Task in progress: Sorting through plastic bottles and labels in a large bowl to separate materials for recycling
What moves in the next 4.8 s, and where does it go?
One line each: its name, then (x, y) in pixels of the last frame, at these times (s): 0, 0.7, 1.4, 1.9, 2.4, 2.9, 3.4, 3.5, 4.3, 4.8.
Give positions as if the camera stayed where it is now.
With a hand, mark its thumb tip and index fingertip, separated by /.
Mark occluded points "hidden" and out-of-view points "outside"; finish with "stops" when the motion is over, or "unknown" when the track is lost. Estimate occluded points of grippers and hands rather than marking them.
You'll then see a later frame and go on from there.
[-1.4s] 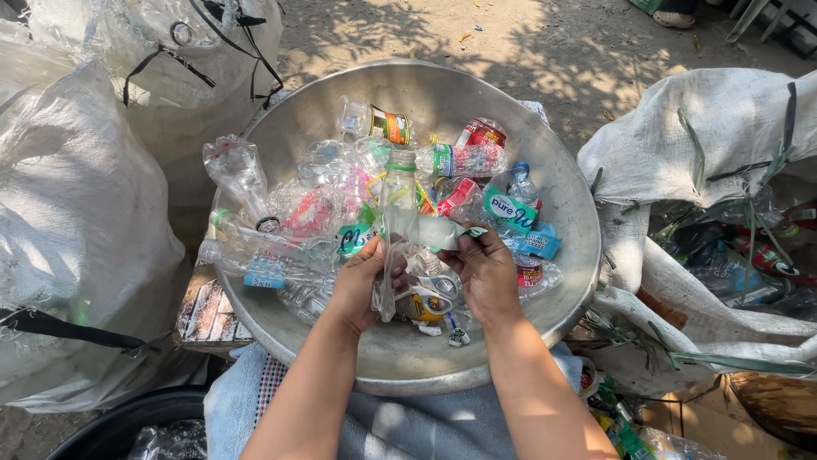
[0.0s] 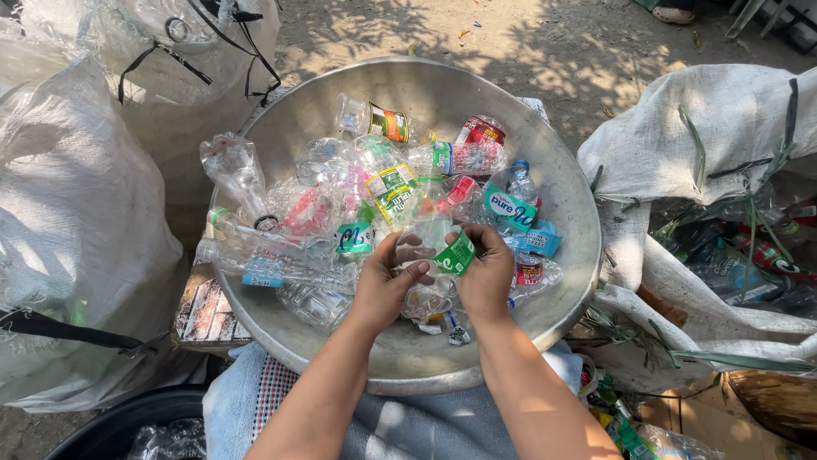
clear plastic bottle with green neck ring: (419, 256) (414, 242) (367, 239) (400, 212) (405, 242) (418, 262) (278, 168) (266, 176) (300, 151) (300, 151)
crushed clear bottle with black neck ring: (237, 176) (237, 176) (237, 176) (237, 176) (237, 176) (237, 176) (237, 176) (237, 176) (277, 164) (280, 165)
left hand: (426, 258)/(419, 239) (434, 263)/(400, 225) (334, 230)/(380, 210) (395, 242)/(392, 219) (405, 248)/(406, 237) (424, 257)/(425, 255) (282, 165)/(263, 156) (267, 153)/(241, 153) (282, 157)/(268, 161) (300, 178)/(297, 149)
right hand: (447, 235)/(458, 234) (446, 238)/(448, 237) (476, 255)/(483, 221) (406, 280)/(411, 262) (413, 260)/(432, 221) (427, 240)/(429, 241) (442, 237)/(445, 222) (443, 237)/(446, 221) (442, 289)/(442, 290) (438, 290)/(443, 289)

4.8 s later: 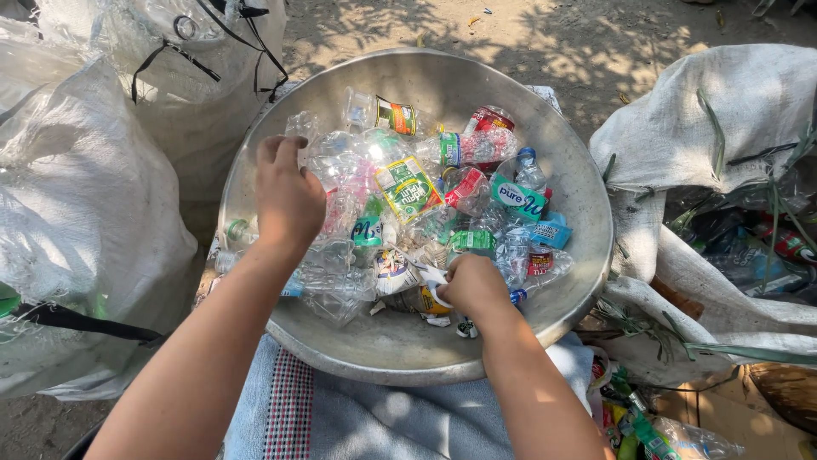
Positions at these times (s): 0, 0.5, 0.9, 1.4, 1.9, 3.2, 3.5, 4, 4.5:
crushed clear bottle with black neck ring: (278, 172) (270, 189) stops
small clear bottle with white and dark label: (401, 271) (423, 260) (421, 228) (410, 235) stops
white-handled scissors: (435, 280) (465, 253) (442, 291) hidden hidden hidden hidden hidden hidden
left hand: (306, 180)/(303, 150) (408, 281)/(401, 274) (389, 236)/(391, 230) (396, 239)/(390, 233) (407, 251)/(399, 240) (404, 251)/(395, 242) (410, 252)/(399, 243) (405, 247)/(396, 241) (406, 247)/(394, 238)
right hand: (447, 289)/(452, 288) (469, 264)/(478, 261) (462, 267)/(467, 270) (420, 260)/(440, 227) (415, 269)/(448, 231) (409, 271)/(445, 227) (413, 268)/(448, 227) (415, 264)/(443, 227) (414, 269)/(410, 268)

